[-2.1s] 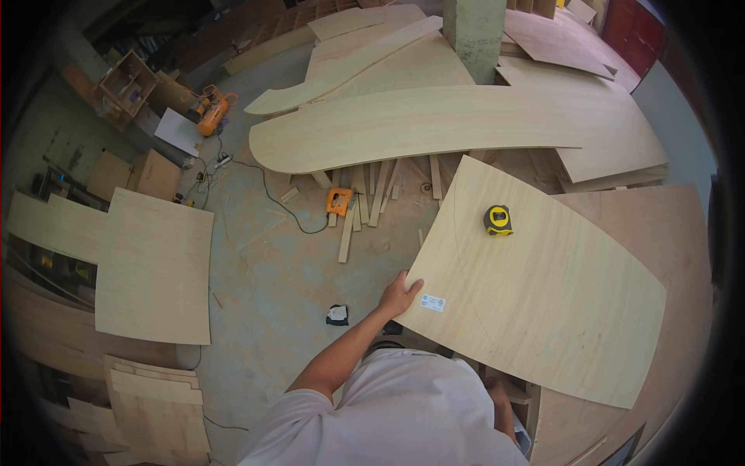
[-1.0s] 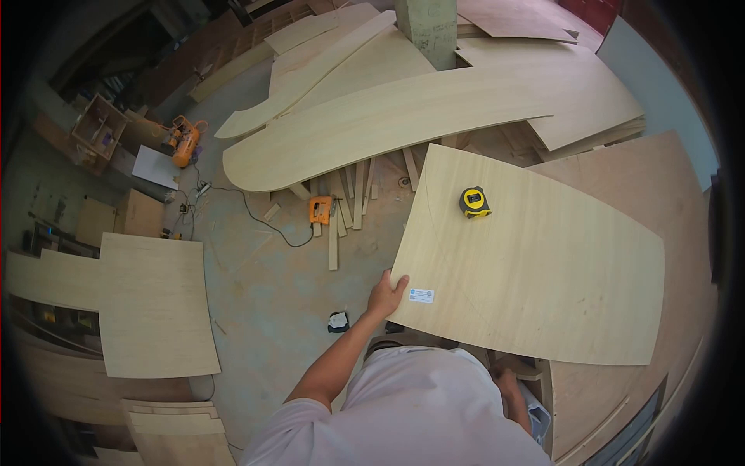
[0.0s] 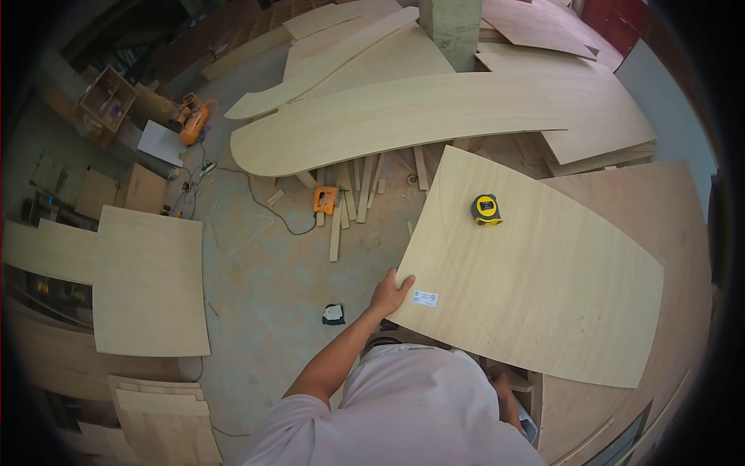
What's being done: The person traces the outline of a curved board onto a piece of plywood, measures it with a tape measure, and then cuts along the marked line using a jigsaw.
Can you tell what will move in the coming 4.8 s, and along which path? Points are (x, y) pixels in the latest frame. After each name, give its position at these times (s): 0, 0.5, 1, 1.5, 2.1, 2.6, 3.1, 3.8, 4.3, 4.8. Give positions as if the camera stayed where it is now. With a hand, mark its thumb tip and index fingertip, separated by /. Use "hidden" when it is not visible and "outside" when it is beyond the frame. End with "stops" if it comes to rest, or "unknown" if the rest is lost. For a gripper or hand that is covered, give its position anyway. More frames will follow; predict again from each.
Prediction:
yellow and black tape measure: (485, 210) (485, 210) (485, 210) (485, 210) (485, 210) (488, 216) (472, 267) (451, 291) stops
left hand: (412, 277)/(401, 271) (413, 278)/(401, 272) (414, 278)/(402, 273) (413, 278)/(402, 274) (467, 253)/(468, 215) (496, 231)/(500, 204) (478, 283)/(475, 251) (450, 312)/(456, 273) (445, 314)/(461, 275) (440, 311)/(457, 278)
right hand: (485, 374)/(484, 373) (483, 376)/(482, 377) (483, 374)/(481, 373) (481, 374)/(481, 373) (483, 382)/(484, 381) (467, 412)/(463, 414) (555, 352)/(555, 347) (531, 319)/(553, 306) (521, 347)/(537, 337) (489, 359)/(502, 351)

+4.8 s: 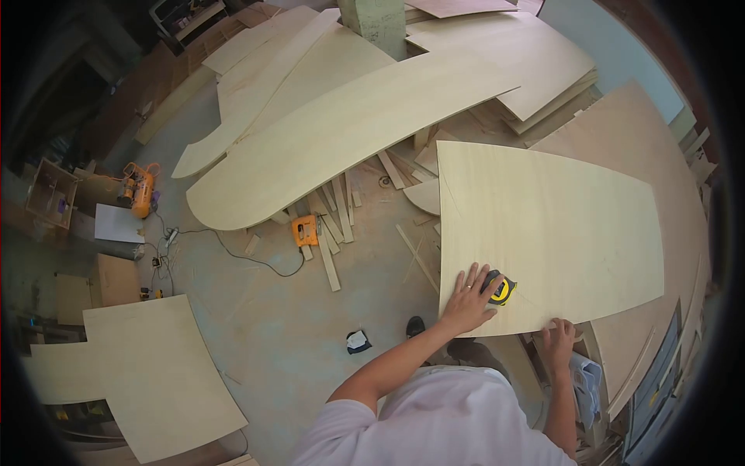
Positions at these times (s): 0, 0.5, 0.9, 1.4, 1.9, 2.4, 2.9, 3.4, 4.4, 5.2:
yellow and black tape measure: (498, 289) (498, 289) (498, 289) (497, 289) (499, 290) (497, 289) (493, 289) (500, 285) (473, 326) (306, 386)
left hand: (493, 311)/(501, 275) (492, 311)/(500, 276) (493, 310)/(499, 277) (496, 309)/(499, 277) (496, 307)/(498, 275) (496, 309)/(499, 277) (496, 311)/(499, 278) (507, 303)/(503, 272) (480, 338)/(471, 311) (308, 380)/(299, 372)
right hand: (547, 332)/(555, 321) (541, 338)/(550, 325) (544, 339)/(553, 326) (557, 326)/(569, 313) (545, 341)/(568, 313) (539, 348)/(568, 315) (540, 349)/(565, 318) (546, 349)/(563, 322) (513, 363)/(514, 350) (476, 357)/(451, 369)

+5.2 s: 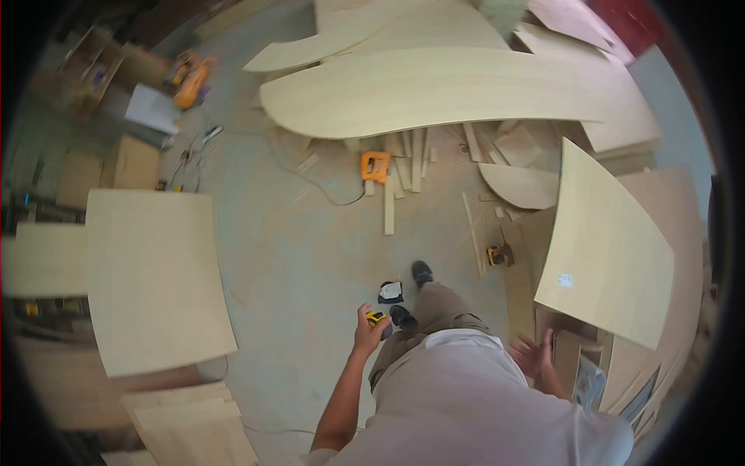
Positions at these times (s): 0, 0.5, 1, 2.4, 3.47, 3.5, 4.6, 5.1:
plywood panel with white sticker: (610, 249) (582, 252) (561, 228) (302, 148) (316, 130) (315, 130) (305, 141) (301, 142)
yellow and black tape measure: (378, 324) (464, 239) (424, 225) (231, 185) (266, 192) (263, 195) (232, 211) (231, 212)
orange corded jigsaw: (375, 167) (375, 167) (375, 167) hidden (348, 164) (345, 162) (331, 147) (330, 147)
left hand: (389, 317)/(371, 307) (486, 227)/(483, 236) (460, 215)/(447, 226) (229, 172)/(232, 171) (255, 182)/(261, 186) (253, 185)/(259, 188) (228, 192)/(230, 203) (228, 192)/(226, 203)
right hand: (549, 327)/(519, 336) (555, 297)/(543, 294) (581, 310)/(575, 298) (364, 175)/(366, 175) (355, 166)/(350, 163) (353, 163)/(347, 160) (324, 144)/(320, 140) (321, 144)/(318, 139)

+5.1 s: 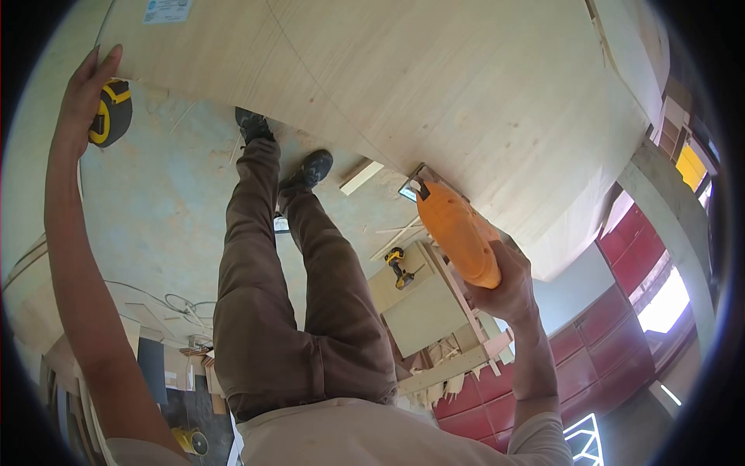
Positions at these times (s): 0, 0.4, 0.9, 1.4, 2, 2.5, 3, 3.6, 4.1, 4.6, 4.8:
plywood panel with white sticker: (425, 68) (426, 64) (426, 62) (427, 60) (425, 57) (425, 58) (422, 55) (418, 49) (416, 45) (411, 37) (411, 32)
orange corded jigsaw: (458, 233) (455, 233) (454, 233) (453, 231) (450, 230) (447, 230) (446, 231) (444, 230) (440, 227) (435, 223) (432, 221)
right hand: (465, 267)/(476, 255) (463, 269)/(474, 254) (462, 268)/(473, 253) (459, 268)/(474, 256) (456, 268)/(471, 257) (460, 265)/(471, 260) (461, 268)/(473, 266) (459, 269)/(474, 270) (453, 265)/(469, 266) (447, 262)/(465, 263) (446, 262)/(464, 263)

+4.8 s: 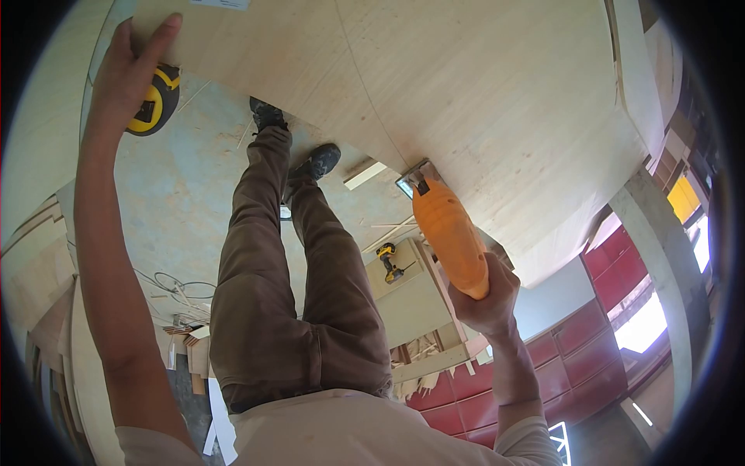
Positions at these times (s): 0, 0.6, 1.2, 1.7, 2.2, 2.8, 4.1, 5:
plywood panel with white sticker: (454, 66) (452, 60) (449, 55) (448, 51) (446, 48) (449, 44) (438, 27) (432, 17)
orange corded jigsaw: (449, 235) (446, 232) (442, 228) (440, 225) (438, 223) (435, 219) (428, 207) (423, 199)
right hand: (457, 270)/(472, 272) (451, 267)/(468, 268) (450, 265)/(464, 265) (445, 262)/(462, 262) (443, 261)/(460, 262) (441, 259)/(456, 259) (433, 253)/(446, 245) (427, 254)/(440, 226)

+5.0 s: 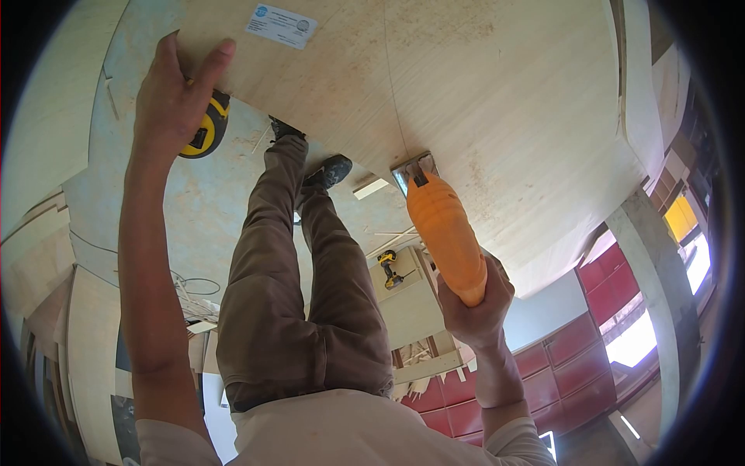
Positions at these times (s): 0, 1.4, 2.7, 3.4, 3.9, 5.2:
plywood panel with white sticker: (471, 77) (470, 64) (464, 51) (461, 40) (462, 29) (465, 19)
orange corded jigsaw: (446, 235) (443, 226) (440, 216) (438, 205) (437, 197) (433, 182)
right hand: (447, 280)/(458, 258) (442, 274)/(458, 249) (433, 262)/(456, 248) (430, 256)/(454, 241) (427, 250)/(453, 232) (427, 239)/(449, 218)

